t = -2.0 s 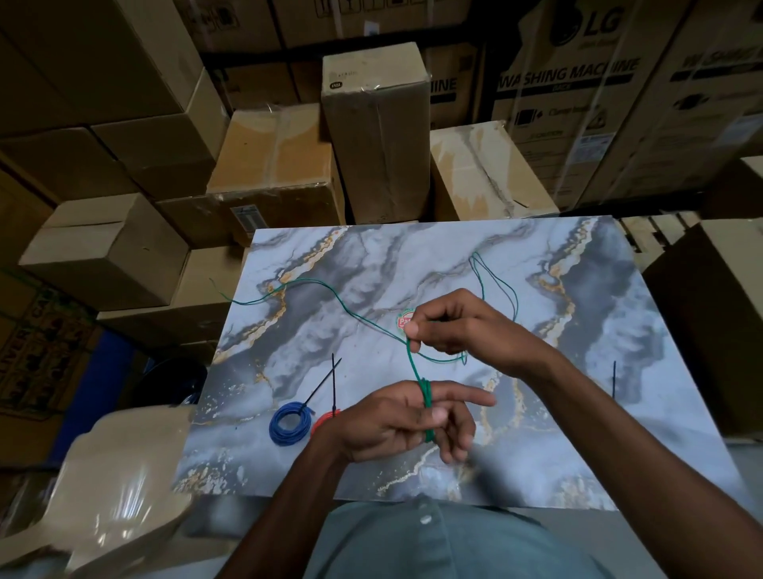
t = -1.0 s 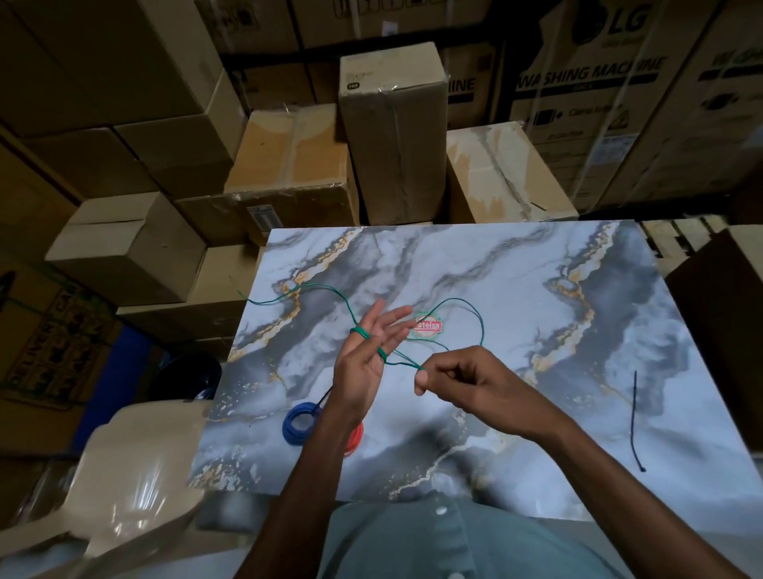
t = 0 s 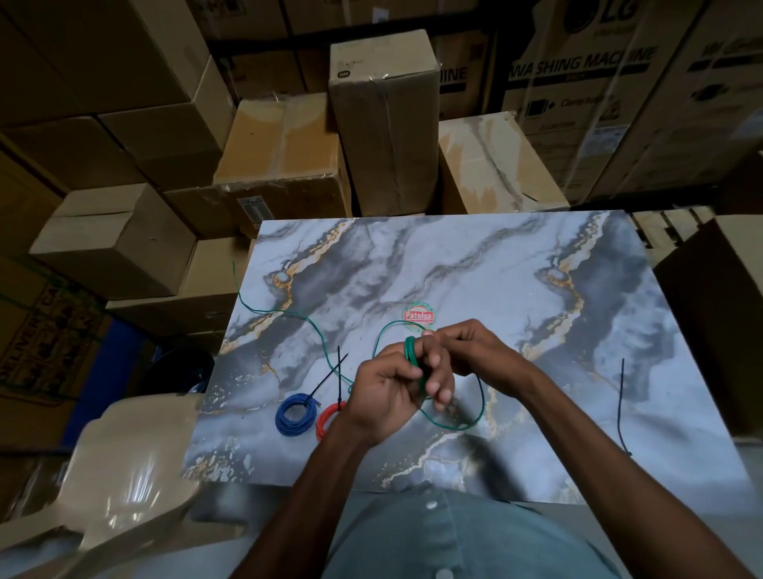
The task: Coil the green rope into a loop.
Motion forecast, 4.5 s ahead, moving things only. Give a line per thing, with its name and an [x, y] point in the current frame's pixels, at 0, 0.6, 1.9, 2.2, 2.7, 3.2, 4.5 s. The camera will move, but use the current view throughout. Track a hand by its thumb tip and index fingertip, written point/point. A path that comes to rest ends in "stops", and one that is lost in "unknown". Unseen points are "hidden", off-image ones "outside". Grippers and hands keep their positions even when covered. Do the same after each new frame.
green rope: [412, 353] [387, 337] [428, 372] [418, 363] [389, 333] [374, 328] [436, 377]
left hand: [425, 374]/[439, 367] [390, 328]/[399, 291] [430, 407]/[427, 402] [429, 398]/[417, 391] [405, 364]/[401, 350] [381, 332]/[391, 284] [441, 411]/[460, 411]
right hand: [421, 335]/[437, 366] [415, 346]/[433, 380] [446, 322]/[438, 305] [441, 343]/[437, 360] [434, 354]/[422, 355] [435, 375]/[419, 380] [441, 343]/[445, 361]

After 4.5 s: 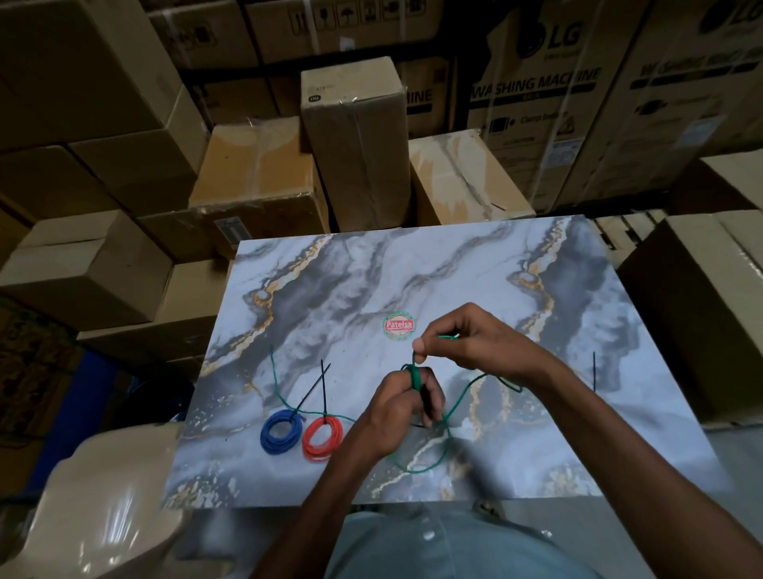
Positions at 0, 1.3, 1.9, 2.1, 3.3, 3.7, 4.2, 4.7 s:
green rope: [415, 377] [363, 355] [400, 387] [403, 388] [374, 401] [379, 396] [383, 367] [410, 384]
left hand: [422, 411]/[440, 409] [381, 391]/[368, 380] [405, 422]/[409, 419] [406, 421]/[413, 423] [371, 407]/[366, 423] [381, 415]/[368, 416] [384, 405]/[385, 386] [410, 416]/[433, 401]
right hand: [417, 344]/[423, 361] [433, 356]/[450, 365] [422, 323]/[435, 313] [435, 327]/[436, 317] [492, 294]/[491, 302] [484, 328]/[483, 323] [415, 349]/[409, 366] [412, 339]/[411, 342]

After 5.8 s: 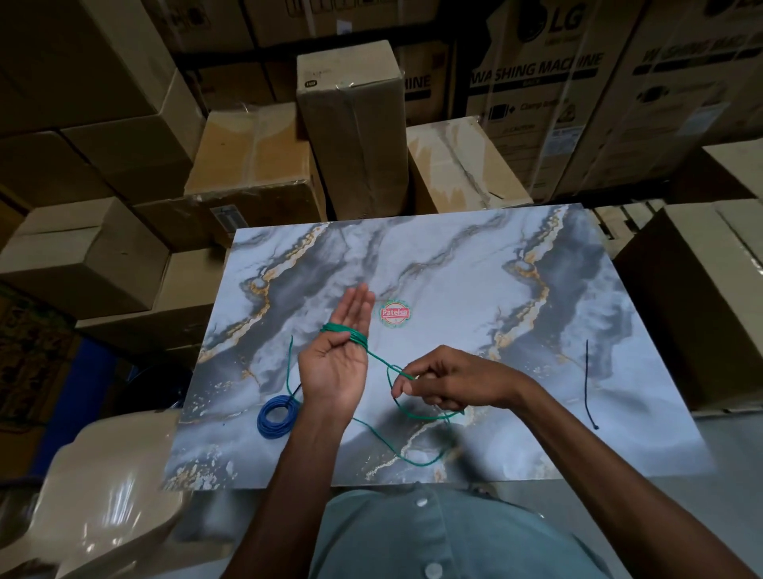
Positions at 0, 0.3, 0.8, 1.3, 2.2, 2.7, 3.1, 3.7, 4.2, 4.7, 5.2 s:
green rope: [355, 338] [351, 328] [410, 355] [370, 345] [398, 354] [368, 346] [368, 338] [387, 339] [364, 337] [352, 334] [399, 367]
left hand: [358, 333]/[360, 289] [371, 345]/[376, 305] [412, 387]/[418, 389] [379, 374]/[375, 366] [405, 380]/[403, 389] [378, 370]/[370, 368] [375, 364]/[370, 360] [389, 376]/[391, 364] [371, 342]/[392, 301] [374, 352]/[388, 320] [396, 395]/[409, 401]
right hand: [403, 386]/[395, 395] [412, 376]/[405, 382] [444, 322]/[419, 333] [422, 325]/[441, 321] [426, 305]/[437, 324] [450, 305]/[476, 326] [382, 315]/[399, 343] [384, 304]/[390, 318] [388, 362]/[381, 375] [407, 355]/[399, 373] [410, 326]/[416, 328]

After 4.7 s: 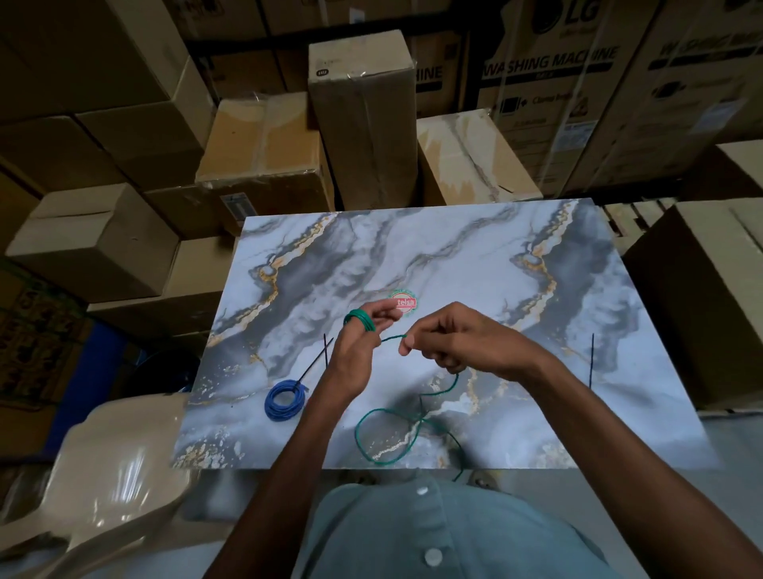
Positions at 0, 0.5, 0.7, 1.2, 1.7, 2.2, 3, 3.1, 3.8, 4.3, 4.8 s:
green rope: [361, 319] [406, 350] [395, 342] [345, 317] [371, 322] [378, 324] [338, 302] [345, 304] [396, 337] [391, 326] [371, 331]
left hand: [382, 337]/[396, 306] [403, 378]/[416, 385] [397, 378]/[399, 373] [346, 320]/[345, 289] [376, 325]/[385, 286] [385, 339]/[385, 310] [354, 316]/[365, 279] [361, 322]/[374, 286] [411, 349]/[399, 372] [407, 310]/[391, 342] [381, 316]/[368, 344]
right hand: [415, 340]/[407, 357] [419, 310]/[425, 312] [413, 293]/[422, 292] [377, 326]/[371, 355] [370, 336]/[362, 337] [389, 292]/[383, 305] [400, 327]/[407, 351] [398, 331]/[409, 354] [406, 306]/[427, 306] [423, 321]/[442, 307] [396, 405]/[417, 412]

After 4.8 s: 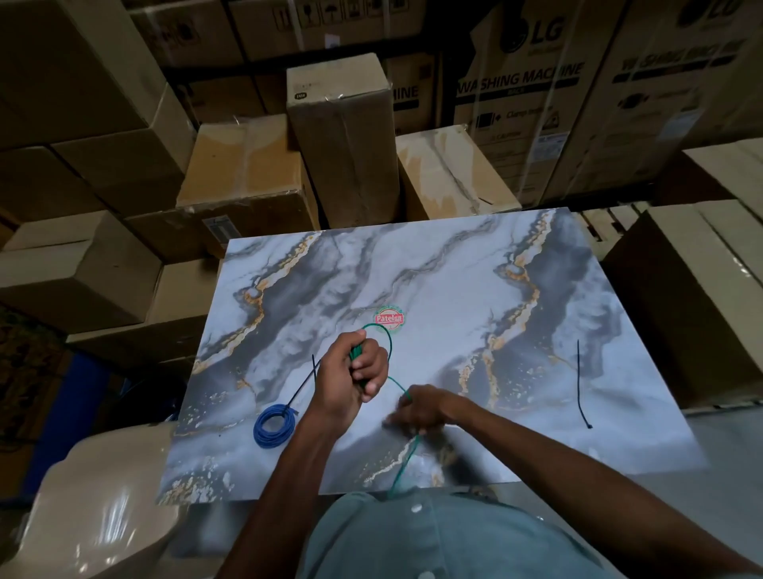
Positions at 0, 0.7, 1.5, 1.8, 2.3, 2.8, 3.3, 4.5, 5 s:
green rope: [358, 351] [352, 356] [360, 364] [359, 371] [362, 353] [348, 339] [377, 348] [359, 359] [347, 368]
left hand: [366, 338]/[354, 367] [361, 342]/[350, 372] [368, 350]/[360, 379] [367, 357]/[358, 385] [369, 337]/[364, 370] [324, 306]/[360, 304] [395, 339]/[407, 376] [366, 347]/[352, 387] [353, 354]/[342, 394]
right hand: [387, 424]/[409, 430] [404, 335]/[398, 331] [382, 321]/[381, 345] [380, 337]/[375, 345] [388, 344]/[381, 351] [387, 371]/[381, 384] [413, 361]/[410, 370] [428, 345]/[432, 338] [425, 316]/[420, 321]

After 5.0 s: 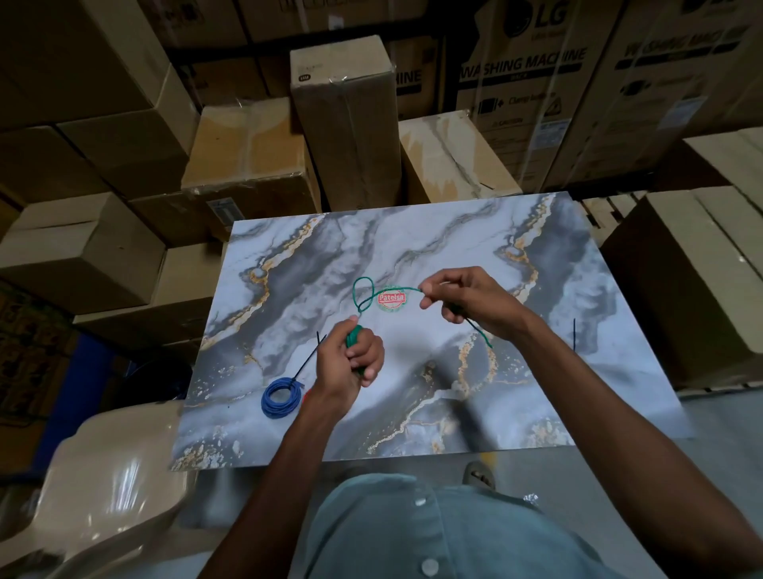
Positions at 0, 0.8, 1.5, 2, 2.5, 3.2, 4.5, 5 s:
green rope: [354, 335] [396, 351] [353, 339] [401, 352] [392, 358] [357, 313] [378, 320] [362, 313]
left hand: [360, 321]/[351, 358] [396, 341]/[375, 380] [357, 317]/[352, 360] [411, 350]/[386, 389] [402, 354]/[385, 394] [347, 289]/[362, 314] [383, 335]/[388, 352] [361, 312]/[359, 335]
right hand: [428, 288]/[424, 293] [410, 300]/[399, 311] [410, 312]/[429, 311] [405, 286]/[399, 297] [410, 301]/[395, 300] [395, 312]/[395, 320] [395, 293]/[390, 302] [390, 300]/[397, 324]

